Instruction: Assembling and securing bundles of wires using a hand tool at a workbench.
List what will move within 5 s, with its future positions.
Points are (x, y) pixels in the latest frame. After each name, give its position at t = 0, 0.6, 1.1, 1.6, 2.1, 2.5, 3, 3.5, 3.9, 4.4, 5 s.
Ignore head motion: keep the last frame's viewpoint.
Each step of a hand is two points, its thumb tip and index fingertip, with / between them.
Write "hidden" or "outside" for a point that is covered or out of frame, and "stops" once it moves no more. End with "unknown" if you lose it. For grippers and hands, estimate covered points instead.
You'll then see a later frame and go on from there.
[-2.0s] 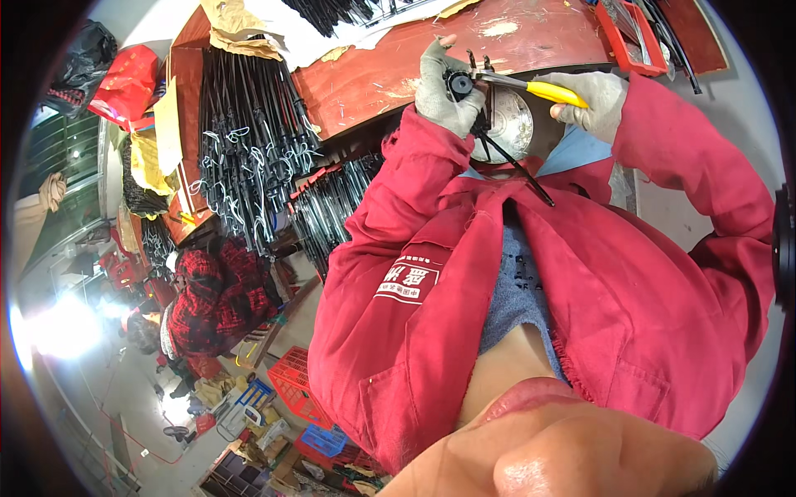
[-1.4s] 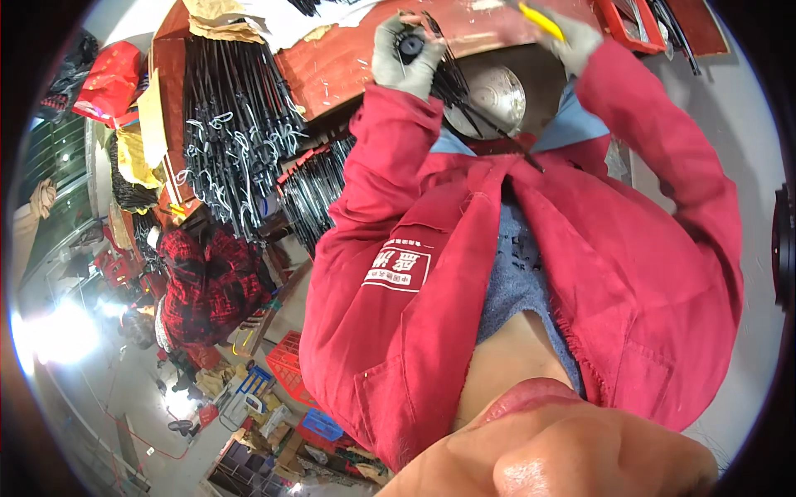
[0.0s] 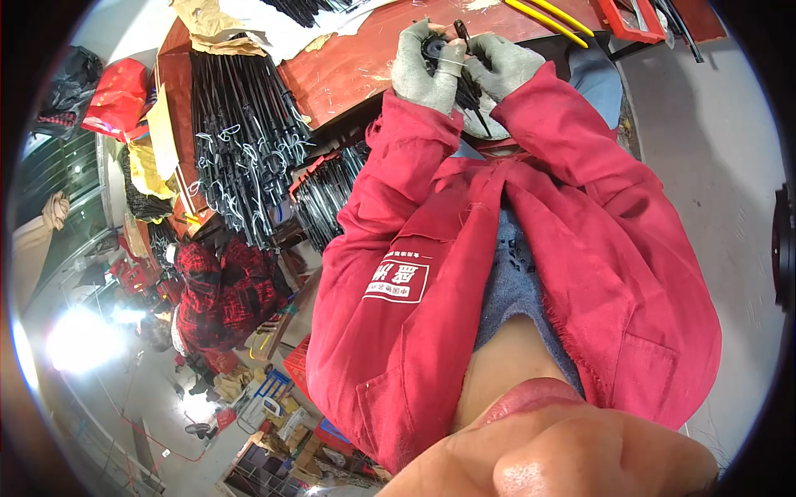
black umbrella frame with round hub: (463, 82) (458, 78) (463, 78) (461, 78) (465, 77) (461, 73) (464, 77) (468, 80) (464, 79) (456, 83) (435, 102)
left hand: (457, 52)/(432, 28) (443, 45)/(427, 28) (458, 51)/(435, 27) (461, 50)/(442, 28) (477, 53)/(460, 24) (448, 52)/(427, 21) (447, 62)/(432, 26) (454, 61)/(429, 35) (460, 65)/(437, 40) (451, 71)/(438, 45) (428, 89)/(402, 65)
right hand: (469, 59)/(478, 49) (464, 57)/(461, 41) (476, 67)/(468, 49) (473, 75)/(463, 52) (472, 72)/(465, 50) (480, 59)/(466, 38) (469, 66)/(460, 39) (474, 72)/(468, 38) (473, 71)/(460, 35) (466, 80)/(447, 40) (454, 96)/(431, 62)

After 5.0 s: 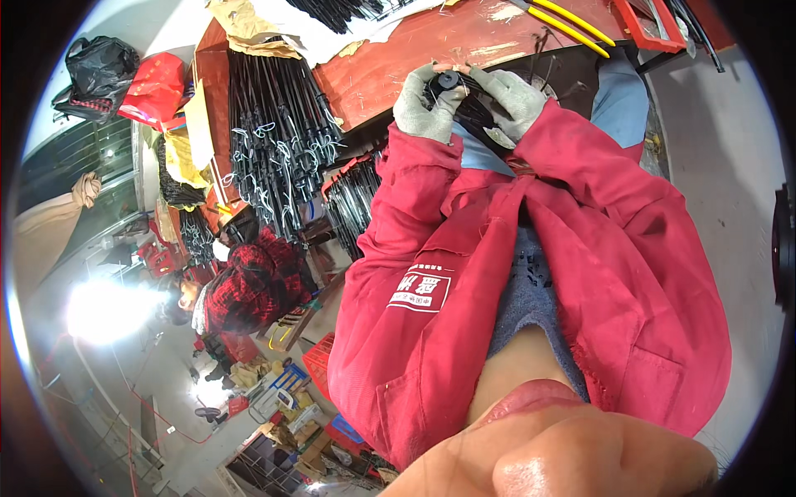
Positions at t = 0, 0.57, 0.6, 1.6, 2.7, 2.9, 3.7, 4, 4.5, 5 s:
black umbrella frame with round hub: (470, 109) (479, 115) (479, 115) (474, 117) (515, 124) (507, 129) (495, 102) (494, 103) (486, 108) (491, 115)
left hand: (463, 96)/(439, 71) (472, 101)/(446, 72) (473, 102)/(447, 74) (464, 110)/(447, 76) (532, 125)/(498, 77) (492, 114)/(488, 73) (482, 84)/(468, 62) (488, 88)/(471, 68) (483, 89)/(474, 51) (483, 96)/(472, 69)
right hand: (488, 105)/(467, 70) (507, 106)/(472, 69) (507, 106)/(473, 69) (496, 110)/(461, 76) (510, 117)/(499, 87) (524, 116)/(509, 93) (499, 101)/(499, 102) (499, 92)/(499, 96) (487, 100)/(492, 92) (493, 95)/(492, 100)

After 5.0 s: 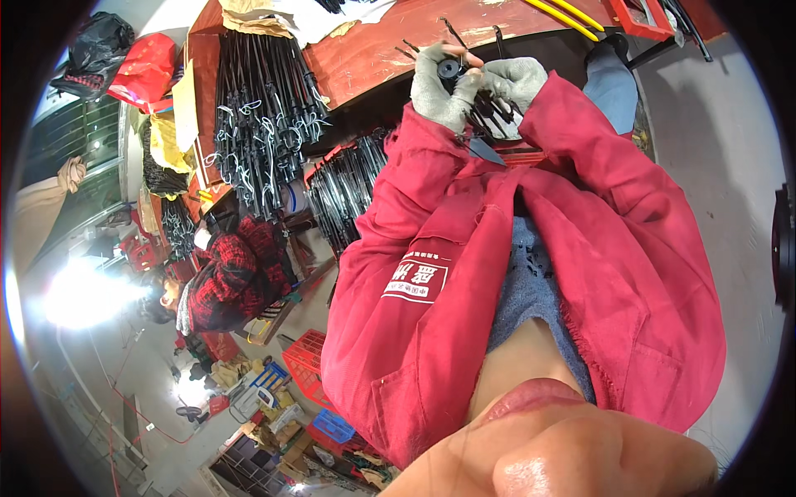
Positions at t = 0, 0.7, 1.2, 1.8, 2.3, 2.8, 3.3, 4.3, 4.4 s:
yellow-handled pliers: (550, 7) (550, 7) (550, 7) (547, 7) (530, 65) (538, 66) (533, 81) (508, 97) (501, 86)
black umbrella frame with round hub: (476, 99) (475, 96) (477, 91) (455, 86) (474, 86) (481, 90) (466, 94) (442, 106) (440, 108)
left hand: (469, 78)/(460, 52) (474, 73)/(452, 48) (475, 68)/(457, 48) (467, 58)/(442, 52) (507, 90)/(475, 41) (512, 95)/(487, 53) (480, 100)/(481, 57) (445, 115)/(454, 73) (450, 118)/(452, 71)
right hand: (479, 81)/(478, 88) (489, 81)/(480, 78) (482, 51)/(471, 39) (559, 14)/outside (550, 75)/(532, 57) (565, 65)/(536, 42) (557, 107)/(530, 79) (575, 142)/(538, 115) (548, 98)/(508, 55)

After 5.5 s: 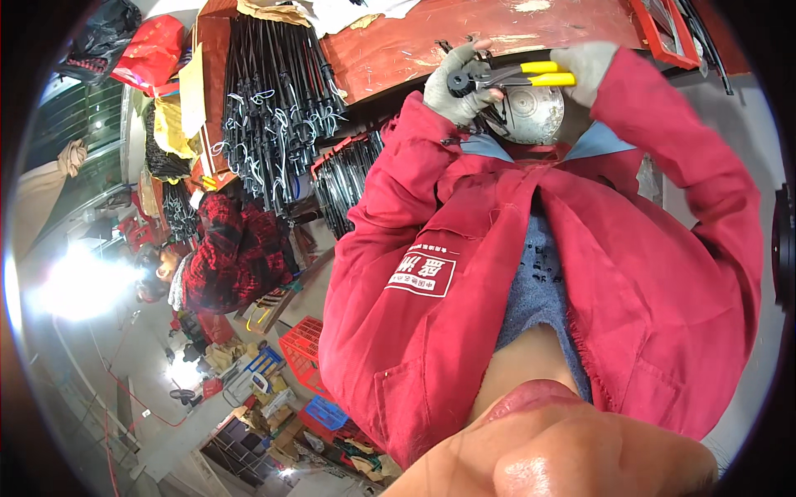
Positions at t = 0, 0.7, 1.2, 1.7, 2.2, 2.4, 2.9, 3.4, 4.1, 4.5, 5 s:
yellow-handled pliers: (532, 75) (561, 31) stops
black umbrella frame with round hub: (478, 98) (467, 70) (488, 50) (494, 101) (541, 96) (556, 80) (546, 67) (404, 233) hidden hidden hidden
left hand: (495, 104)/(489, 46) (413, 28)/outside (417, 85)/outside (515, 96)/(499, 80) (559, 103)/(549, 79) (560, 89)/(546, 68) (575, 76)/(551, 34) (390, 218)/(399, 211) (394, 180)/(404, 189) outside outside
right hand: (566, 84)/(556, 67) (490, 102)/(476, 61) (506, 102)/(501, 75) outside (632, 26)/(623, 15) (586, 81)/(578, 70) (549, 113)/(518, 80) (515, 134)/(486, 127) (530, 60)/(512, 40) outside outside

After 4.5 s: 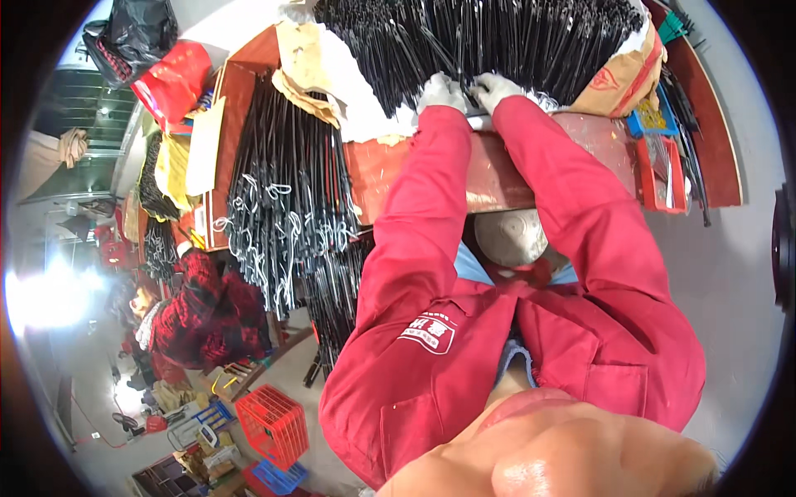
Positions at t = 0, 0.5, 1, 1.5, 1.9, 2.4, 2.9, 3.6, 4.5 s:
bundle of black umbrella ribs: hidden (372, 112) (390, 97) (400, 96) (389, 114) (405, 136) (459, 133) (509, 209) (515, 226)
left hand: (448, 85)/(444, 81) (388, 100)/(388, 95) (408, 87)/(400, 84) (399, 97)/(396, 92) (406, 127)/(404, 112) (424, 156)/(423, 144) (468, 145)/(471, 138) (501, 233)/(522, 240) (514, 171)/(513, 161)
right hand: (475, 88)/(478, 80) (442, 106)/(437, 104) (431, 82)/(440, 77) (435, 91)/(436, 90) (434, 128)/(428, 127) (442, 120)/(440, 118) (512, 171)/(504, 149) (508, 189)/(498, 194) (517, 297)/(512, 291)

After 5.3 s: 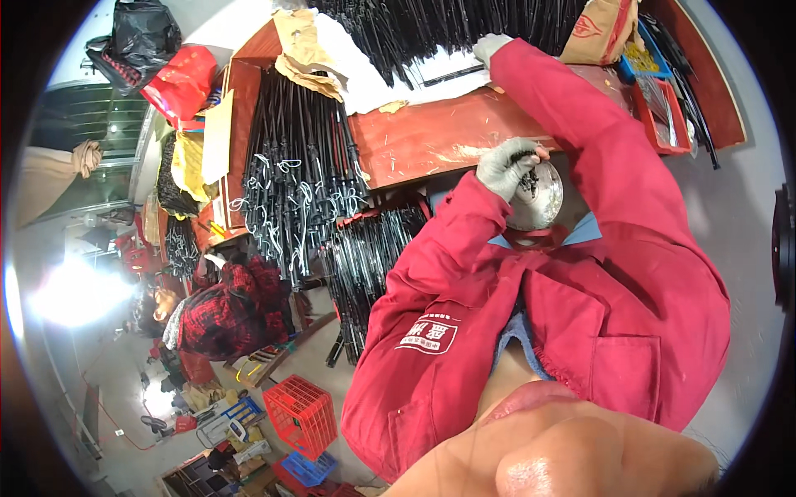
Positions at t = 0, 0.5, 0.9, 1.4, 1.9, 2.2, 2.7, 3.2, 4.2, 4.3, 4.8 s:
bundle of black umbrella ribs: (527, 174) (521, 173) (516, 173) (510, 161) (512, 156) (512, 156) (514, 159) (510, 159) (505, 163) (500, 165) (517, 154)
a few black umbrella ribs: hidden hidden hidden (576, 143) (566, 168) (569, 144) (594, 131) (597, 133) hidden hidden hidden
left hand: (537, 159)/(541, 148) (531, 159)/(536, 151) (523, 156)/(530, 151) (517, 147)/(520, 138) (519, 146)/(522, 135) (518, 147)/(519, 136) (520, 149)/(518, 139) (519, 151)/(519, 139) (503, 142)/(506, 134) (502, 140)/(506, 131) (516, 140)/(518, 127)
right hand: (489, 61)/(486, 56) (481, 36)/(476, 29) (544, 63)/(533, 53) (590, 166)/(585, 153) (587, 199)/(573, 200) (602, 178)/(596, 156) (564, 143)/(560, 124) (569, 142)/(563, 131) (641, 102)/(641, 100) (642, 104)/(639, 98) (559, 141)/(549, 127)

